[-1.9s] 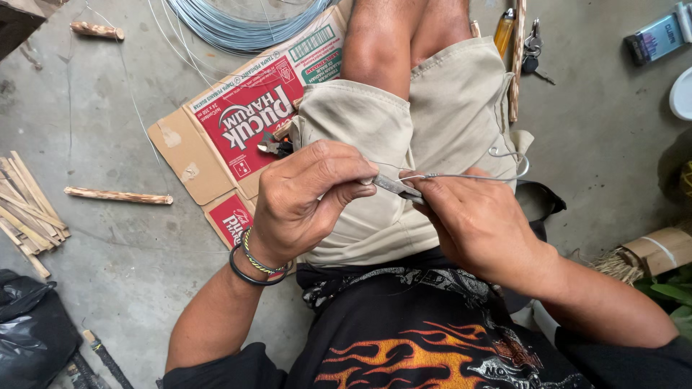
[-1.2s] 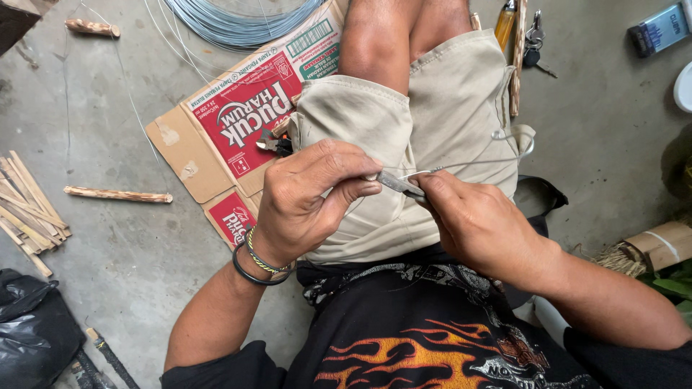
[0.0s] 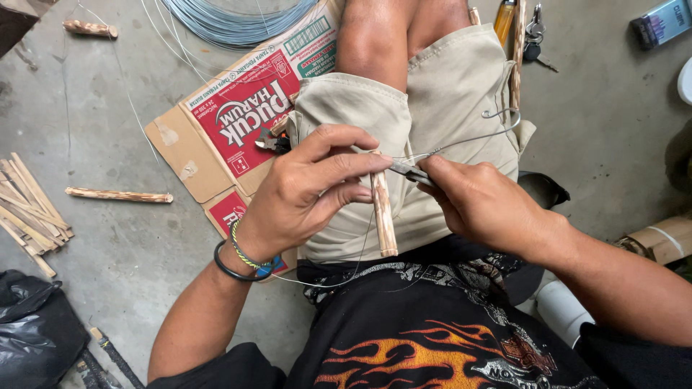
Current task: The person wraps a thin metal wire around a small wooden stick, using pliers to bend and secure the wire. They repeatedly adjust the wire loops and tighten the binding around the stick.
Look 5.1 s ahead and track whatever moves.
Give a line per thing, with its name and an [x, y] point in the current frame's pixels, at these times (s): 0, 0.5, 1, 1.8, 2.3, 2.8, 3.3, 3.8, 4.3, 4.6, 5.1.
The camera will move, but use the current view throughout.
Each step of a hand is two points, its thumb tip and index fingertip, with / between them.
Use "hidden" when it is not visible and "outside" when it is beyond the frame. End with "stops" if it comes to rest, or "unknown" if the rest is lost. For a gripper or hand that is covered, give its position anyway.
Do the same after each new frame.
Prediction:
short wooden stick bound with thin wire: [383, 206] [390, 120] [375, 164] [350, 153] [330, 139] [346, 124] [390, 119] [401, 153] [402, 168] [414, 180] [419, 199]
grey metal pliers: [422, 178] [411, 188] [420, 182] [424, 195] [438, 220] stops
metal hook on thin wire: [480, 137] [473, 145] [460, 132] [451, 96] [479, 76] [403, 28] [464, 28] [541, 18] [537, 35] [560, 40] [549, 27]
left hand: [372, 194]/[384, 161] [384, 143]/[370, 123] [371, 167]/[357, 157] [360, 156]/[363, 134] [376, 167]/[359, 116] [383, 117]/[383, 97] [419, 113]/[417, 78] [419, 130]/[407, 93] [396, 128]/[406, 112] [392, 138]/[412, 119] [400, 153]/[414, 142]
right hand: [433, 194]/[423, 169] [428, 203]/[414, 179] [425, 203]/[423, 183] [458, 214]/[424, 177] [411, 165]/[416, 113] [516, 94]/[510, 76] [444, 101]/[448, 97] [470, 89]/[482, 93] [466, 113]/[468, 111] [489, 119]/[480, 114] [501, 106]/[481, 121]

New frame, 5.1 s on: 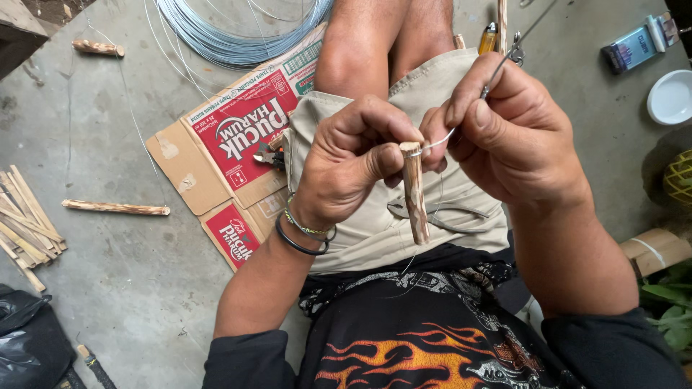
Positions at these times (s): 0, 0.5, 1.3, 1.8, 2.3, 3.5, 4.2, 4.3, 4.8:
short wooden stick bound with thin wire: [415, 193] [387, 149] [343, 109] [364, 139] [385, 130] [375, 138] [372, 146] stops
metal hook on thin wire: [521, 40] [481, 41] [340, 7] [390, 23] [426, 29] [293, 64] [311, 77] [314, 72] [356, 55]
left hand: [397, 150]/[409, 142] [399, 156]/[393, 107] [346, 101]/[313, 26] [365, 132]/[369, 84] [377, 126]/[365, 94] [386, 148]/[376, 107] [383, 159]/[378, 117] [383, 158]/[374, 114] [388, 153]/[359, 101]
right hand: [485, 107]/[468, 122] [446, 117]/[462, 74] [416, 111]/[412, 66] [398, 83]/[389, 45] [412, 74]/[411, 84] [433, 123]/[436, 122] [431, 130]/[428, 126] [433, 130]/[416, 126] [437, 135]/[418, 133]

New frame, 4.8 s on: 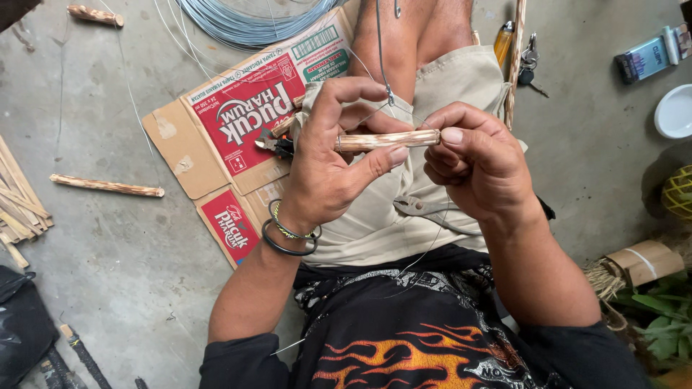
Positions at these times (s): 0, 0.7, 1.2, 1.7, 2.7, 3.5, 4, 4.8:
short wooden stick bound with thin wire: [388, 139] [386, 139] [384, 136] [385, 141] [389, 141] [410, 131] [413, 133] [401, 116]
metal hook on thin wire: [381, 45] [387, 45] [388, 48] [413, 51] [426, 57] [419, 48] [406, 47] [426, 32]
left hand: [404, 151]/[379, 94] [401, 147]/[380, 84] [394, 142]/[378, 78] [402, 150]/[392, 81] [406, 149]/[399, 81] [393, 145]/[369, 116] [393, 148]/[370, 127] [397, 157]/[372, 143]
right hand: [455, 134]/[434, 131] [456, 138]/[428, 128] [456, 137]/[429, 128] [447, 135]/[430, 137] [438, 138]/[425, 143] [466, 122]/[461, 123] [469, 118]/[468, 120] [466, 115]/[466, 119]

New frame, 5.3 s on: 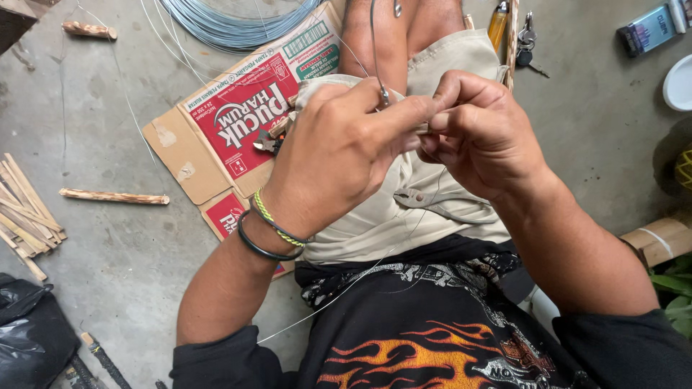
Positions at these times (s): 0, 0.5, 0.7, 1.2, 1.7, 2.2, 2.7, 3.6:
short wooden stick bound with thin wire: [419, 129] [421, 139] [421, 141] [419, 147] [437, 166] [421, 139] [421, 142] [427, 192]
metal hook on thin wire: [374, 45] [360, 55] [351, 68] [343, 91] [357, 98] [348, 96] [359, 105] [384, 119]
left hand: [412, 134]/[449, 91] [413, 146]/[437, 120] [404, 149]/[430, 120] [401, 161]/[420, 141] [418, 179]/[438, 162] [395, 160]/[426, 133] [396, 162]/[427, 138] [410, 198]/[429, 183]
right hand: [438, 117]/[443, 114] [433, 121]/[440, 121] [442, 126]/[437, 125] [456, 143]/[453, 141] [448, 143]/[443, 151] [426, 151]/[428, 154] [437, 175]/[439, 163] [448, 168]/[452, 160]

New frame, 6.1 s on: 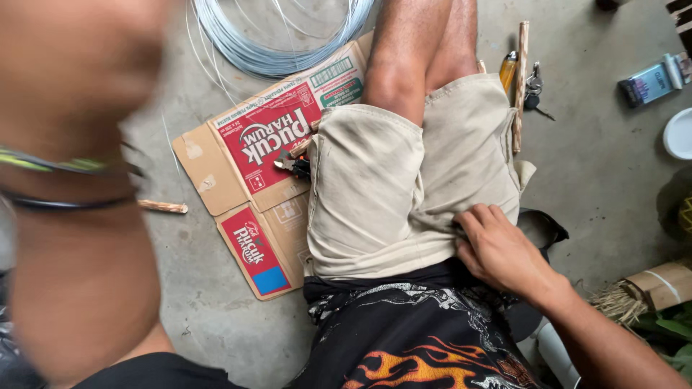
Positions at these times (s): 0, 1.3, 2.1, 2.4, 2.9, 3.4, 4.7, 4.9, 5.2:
short wooden stick bound with thin wire: hidden [418, 122] [404, 97] [403, 90] [412, 91] [443, 130] [405, 120] [415, 124] [423, 132]
grey metal pliers: [458, 227] [458, 174] [442, 232] [453, 230] stops
metal hook on thin wire: hidden [497, 149] [496, 110] [504, 93] [523, 98] [542, 159] [497, 127] [505, 134] [509, 149]
left hand: [263, 27]/outside [398, 160]/[411, 145] [397, 143]/[407, 126] [399, 138]/[409, 118] [407, 147]/[419, 121] [425, 182]/[441, 158] [395, 153]/[412, 147] [404, 157]/[420, 151] [411, 163]/[426, 159]
right hand: [460, 245]/[457, 215] [477, 172]/[456, 143] [444, 246]/[436, 210] [431, 204]/[430, 170] [465, 155]/[446, 158] [493, 76]/[487, 67] [523, 113]/[519, 110] [498, 125]/[495, 119] [486, 123]/[481, 117]

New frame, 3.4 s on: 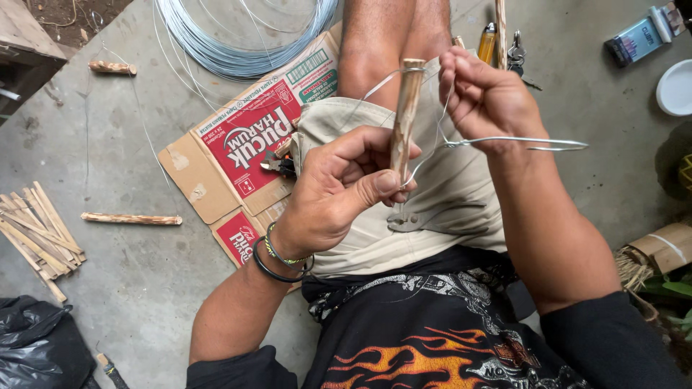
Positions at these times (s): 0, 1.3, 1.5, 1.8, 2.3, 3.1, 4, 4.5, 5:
short wooden stick bound with thin wire: [405, 121] [371, 114] [381, 117] [391, 124] [403, 131] [403, 111] [405, 113] [413, 119] [412, 108]
metal hook on thin wire: [517, 140] [469, 112] [478, 118] [482, 133] [491, 141] [492, 102] [481, 105] [490, 121] [491, 117]
left hand: [392, 176]/[409, 149] [364, 149]/[382, 141] [373, 152]/[391, 144] [381, 157]/[399, 151] [393, 160]/[409, 155] [402, 142]/[413, 133] [404, 145]/[409, 126] [408, 155]/[406, 120] [404, 143]/[414, 123]
right hand: [465, 60]/[458, 51] [499, 94]/[494, 92] [475, 110]/[471, 104] [460, 109]/[455, 103] [440, 120]/[439, 112] [431, 158]/[429, 127] [428, 140]/[421, 129] [425, 128]/[413, 116] [435, 147]/[433, 133]

